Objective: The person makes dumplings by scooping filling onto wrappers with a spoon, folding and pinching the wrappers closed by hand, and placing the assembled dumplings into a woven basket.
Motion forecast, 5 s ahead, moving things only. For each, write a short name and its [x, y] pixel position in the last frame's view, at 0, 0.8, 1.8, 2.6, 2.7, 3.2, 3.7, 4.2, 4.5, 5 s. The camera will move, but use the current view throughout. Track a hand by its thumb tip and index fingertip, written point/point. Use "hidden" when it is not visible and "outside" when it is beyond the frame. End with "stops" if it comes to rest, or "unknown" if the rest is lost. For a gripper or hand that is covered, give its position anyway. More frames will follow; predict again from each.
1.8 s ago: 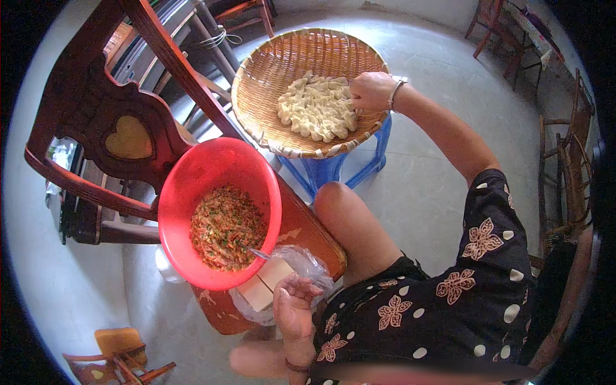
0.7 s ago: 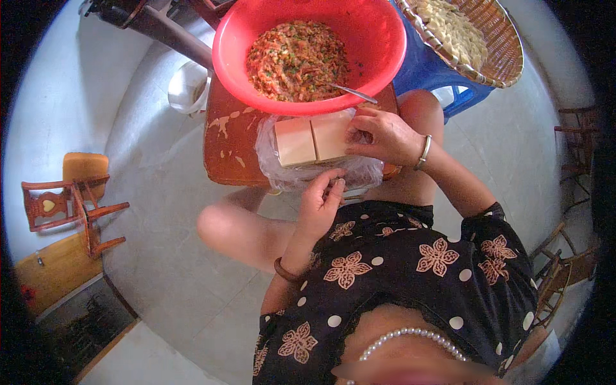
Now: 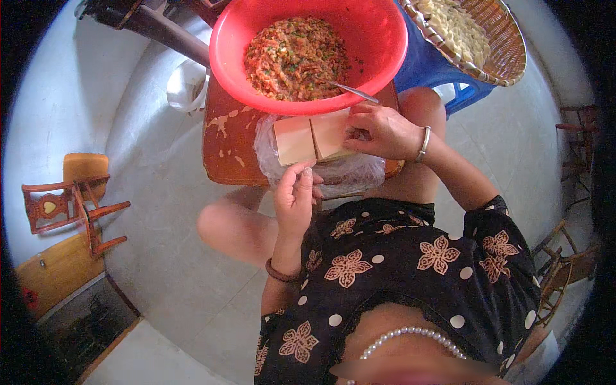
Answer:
metal spoon: [353, 91] [353, 91] [353, 91] [353, 91] [353, 91] [353, 91] [353, 91] [353, 91] [353, 91] [342, 74]
square dumpling wrapper: [331, 133] [330, 128] [329, 131] [323, 129] [321, 129] [321, 132] [325, 129] [334, 127] [341, 162] [320, 172]
left hand: [308, 172]/[313, 163] [321, 149]/[321, 140] [319, 150]/[317, 140] [319, 154]/[308, 132] [319, 153]/[306, 131] [313, 154]/[306, 136] [325, 153]/[319, 147] [331, 149]/[314, 124] [347, 166]/[344, 153] [315, 174]/[320, 154]
right hand: [351, 146]/[354, 135] [346, 145]/[346, 137] [348, 143]/[345, 138] [335, 151]/[332, 141] [334, 151]/[333, 142] [333, 148]/[336, 139] [337, 139]/[339, 131] [356, 130]/[355, 130] [363, 155]/[367, 146] [364, 102]/[351, 86]

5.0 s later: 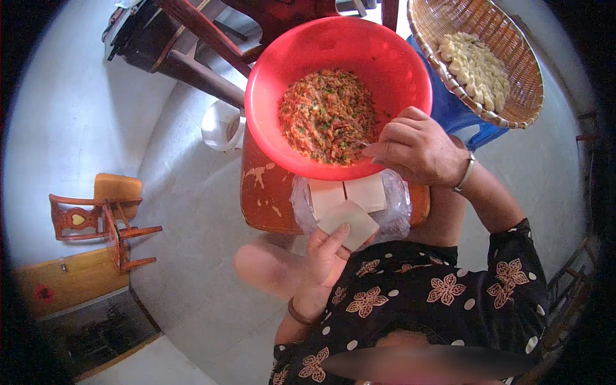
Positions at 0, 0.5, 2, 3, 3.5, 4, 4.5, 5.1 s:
metal spoon: [364, 145] [316, 130] [346, 162] [355, 201] [359, 218] [356, 148] [377, 156] [377, 156]
square dumpling wrapper: [347, 224] [325, 216] [318, 208] [316, 203] [317, 216] [327, 212] [347, 214] [361, 218]
left hand: [342, 227]/[347, 207] [315, 217]/[332, 208] [309, 210]/[316, 195] [309, 210]/[315, 183] [307, 228]/[316, 197] [324, 223]/[326, 192] [342, 221]/[347, 193] [362, 219]/[362, 203]
right hand: [384, 165]/[372, 153] [348, 147]/[327, 131] [362, 176]/[350, 161] [410, 212]/[396, 200] [412, 232]/[395, 228] [375, 167]/[365, 153] [385, 210]/[375, 182] [378, 218]/[375, 206]

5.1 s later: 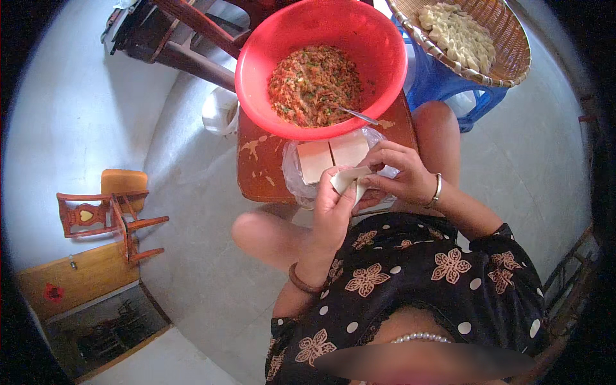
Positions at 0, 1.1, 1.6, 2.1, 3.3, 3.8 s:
square dumpling wrapper: [350, 181] [358, 181] [366, 179] [364, 170] [369, 175] [370, 175]
left hand: [351, 182]/[353, 166] [352, 184]/[354, 177] [363, 192]/[357, 174] [358, 176]/[357, 167] [359, 180]/[366, 174] [358, 173]/[362, 166]
right hand: [368, 181]/[364, 168] [372, 188]/[368, 177] [370, 184]/[365, 177] [371, 173]/[370, 165] [373, 179]/[369, 165] [373, 177]/[379, 171]

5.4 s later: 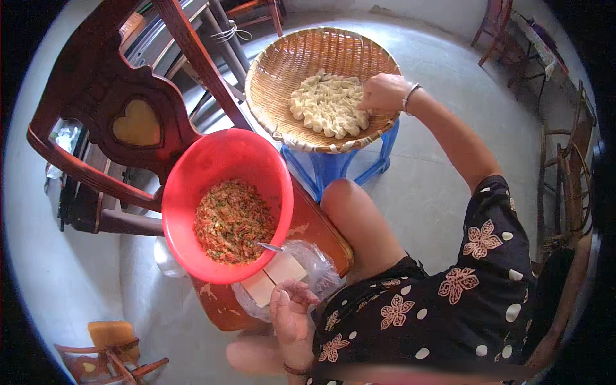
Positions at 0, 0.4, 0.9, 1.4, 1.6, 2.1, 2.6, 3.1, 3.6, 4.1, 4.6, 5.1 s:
woven bamboo basket: [324, 90] [324, 90] [324, 90] [326, 87] [333, 83] [340, 82] [333, 94] stops
metal spoon: [271, 247] [271, 247] [271, 247] [271, 247] [271, 247] [271, 247] [271, 247] [271, 247] [271, 247] [271, 247] [271, 247] [241, 237]
square dumpling wrapper: hidden hidden hidden hidden hidden hidden [277, 267] [277, 267] [277, 267] [274, 259] [273, 273] [268, 288]
left hand: [279, 293]/[292, 282] [279, 289]/[290, 278] [275, 294]/[287, 283] [273, 293]/[283, 282] [270, 298]/[281, 287] [259, 302]/[270, 291] [255, 300]/[266, 290] [250, 311]/[258, 298] [269, 312]/[276, 301] [283, 287]/[264, 279] [269, 274]/[265, 268] [274, 290]/[271, 273]
right hand: [366, 105]/[378, 101] [375, 102]/[380, 100] [366, 102]/[375, 98] [375, 144]/[378, 129] [345, 148]/[352, 137] [359, 145]/[355, 114] [347, 148]/[360, 134] [301, 261]/[298, 252] [297, 259]/[296, 250] [291, 253]/[292, 246] [293, 258]/[295, 248] [267, 239]/[254, 231]

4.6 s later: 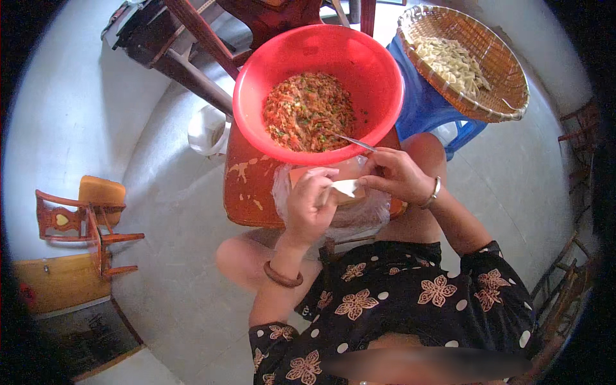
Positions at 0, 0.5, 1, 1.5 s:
metal spoon: [356, 142] [338, 132] [285, 111] [301, 144]
square dumpling wrapper: [345, 187] [329, 201] [315, 204] [306, 211]
left hand: [332, 188]/[332, 180] [329, 207]/[330, 188] [314, 210]/[325, 203] [305, 214]/[319, 209]
right hand: [363, 185]/[369, 177] [358, 150]/[351, 135] [312, 131]/[297, 117] [328, 164]/[322, 155]

